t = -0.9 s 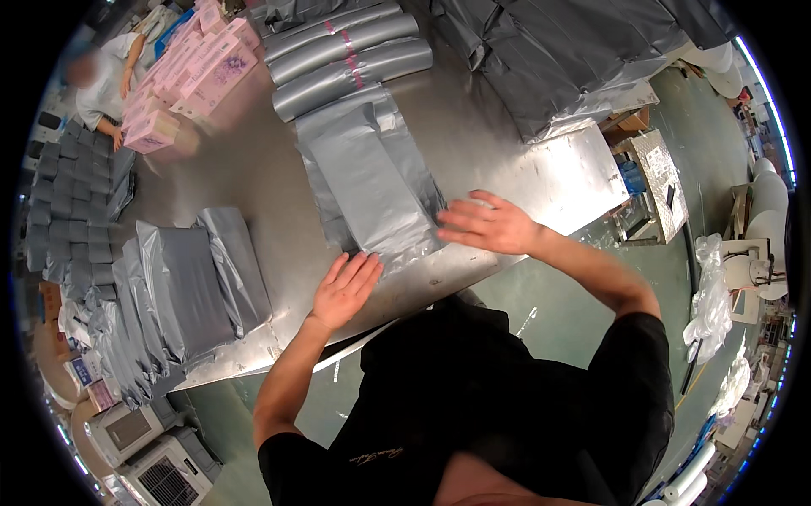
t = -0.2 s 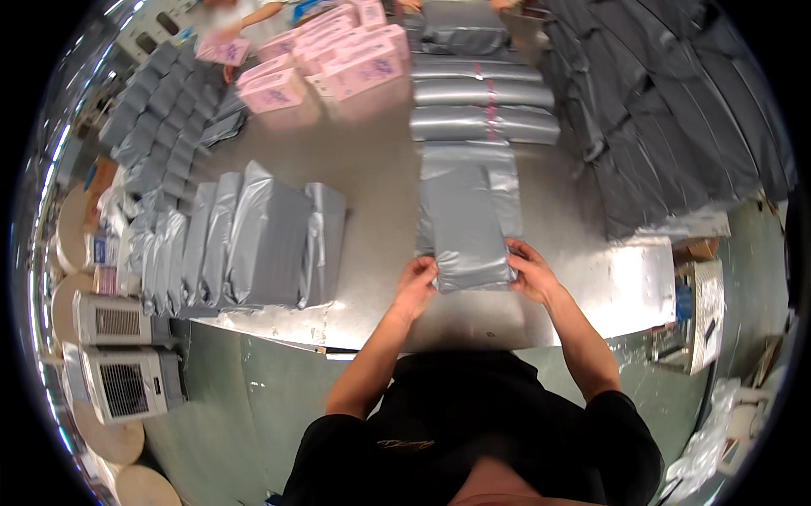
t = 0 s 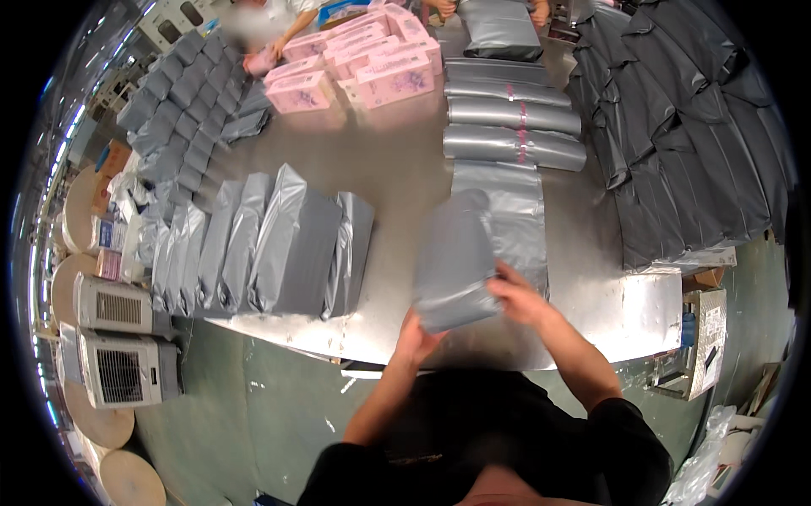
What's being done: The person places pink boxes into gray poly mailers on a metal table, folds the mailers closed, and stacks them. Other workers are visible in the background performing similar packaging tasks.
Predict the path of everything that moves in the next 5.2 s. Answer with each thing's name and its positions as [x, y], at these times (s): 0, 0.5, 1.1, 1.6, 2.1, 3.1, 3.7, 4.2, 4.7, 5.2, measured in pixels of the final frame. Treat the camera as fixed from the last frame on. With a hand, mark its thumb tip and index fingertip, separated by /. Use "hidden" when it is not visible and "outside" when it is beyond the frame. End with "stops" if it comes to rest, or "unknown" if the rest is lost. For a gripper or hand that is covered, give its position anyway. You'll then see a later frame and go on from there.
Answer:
filled gray poly mailer: [454, 263] [370, 257] [370, 257] [370, 257] [370, 257] [370, 257] [370, 257] [370, 257] [370, 257] hidden
pink floral box: [394, 80] [394, 80] [427, 137] [494, 324] [482, 318] hidden hidden hidden hidden hidden
gray poly mailer: [509, 228] [509, 228] [509, 228] [507, 230] [512, 216] [507, 249] [507, 258] [515, 255] [505, 257] [385, 229]
left hand: [422, 303]/[434, 294] [430, 333]/[440, 329] [449, 291]/[450, 279] [453, 268]/[458, 261] [458, 251]/[455, 251] [459, 318]/[452, 306] [448, 325]/[454, 320] [454, 325]/[470, 318] [474, 295]/[472, 291] [396, 311]/[417, 304]
right hand: [483, 283]/[475, 259] [424, 117]/[427, 94] [458, 161]/[467, 126] [514, 351]/[517, 332] [529, 274]/[531, 266] [509, 346]/[517, 339] [474, 348]/[476, 343] [547, 323]/[536, 317] [533, 290]/[536, 281] [406, 273]/[424, 231]

